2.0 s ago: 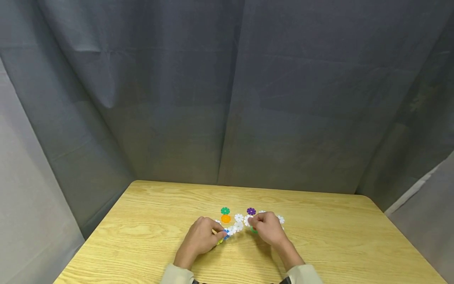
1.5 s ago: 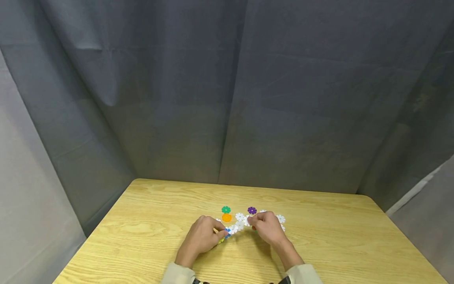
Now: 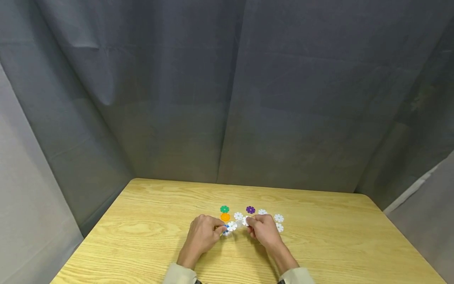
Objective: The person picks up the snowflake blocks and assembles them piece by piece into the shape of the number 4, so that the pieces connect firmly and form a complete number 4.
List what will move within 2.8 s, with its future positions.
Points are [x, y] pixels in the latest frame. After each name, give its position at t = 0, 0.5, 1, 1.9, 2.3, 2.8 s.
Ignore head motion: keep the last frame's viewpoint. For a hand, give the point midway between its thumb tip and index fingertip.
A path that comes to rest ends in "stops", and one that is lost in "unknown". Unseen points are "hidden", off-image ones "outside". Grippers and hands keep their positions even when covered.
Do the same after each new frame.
white snowflake block: [246, 222] [244, 217] [245, 219] [245, 214] stops

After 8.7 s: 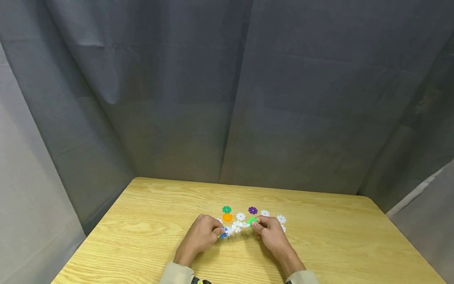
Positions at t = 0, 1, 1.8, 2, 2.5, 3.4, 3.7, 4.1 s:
multicolored snowflake block chain: [225, 233] [224, 233] [227, 232] [230, 232] [235, 230] [239, 234] [236, 231] [231, 227]
white snowflake block: [245, 225] [243, 224] [246, 222] [249, 221] [255, 217] [256, 217] [254, 216] [248, 209]
light green snowflake block: [251, 221] [250, 220] [253, 216] [256, 215] [262, 212] [261, 211] [259, 209] [253, 204]
left hand: [225, 231] [227, 233] [234, 230] [236, 230] [233, 231] [236, 245] [234, 243] [230, 239]
right hand: [259, 224] [259, 224] [261, 220] [263, 218] [269, 216] [270, 213] [267, 211] [261, 206]

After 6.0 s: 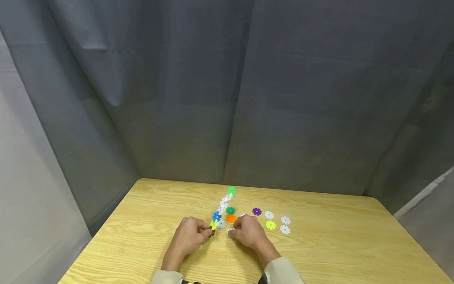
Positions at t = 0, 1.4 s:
right hand: [239, 232] [248, 233]

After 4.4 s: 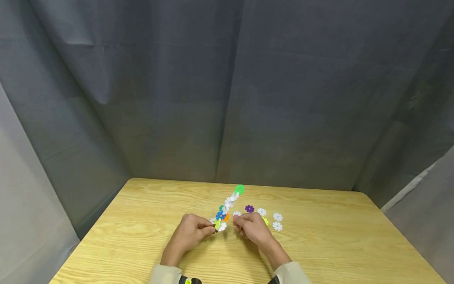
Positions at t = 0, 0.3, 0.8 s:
multicolored snowflake block chain: [221, 215] [218, 216] [208, 215]
white snowflake block: [235, 196] [233, 197] [222, 196]
light green snowflake block: [240, 189] [238, 190] [226, 189]
white snowflake block: [222, 226] [220, 227] [210, 227]
left hand: [223, 227] [220, 226] [210, 227]
right hand: [240, 220] [240, 221] [229, 219]

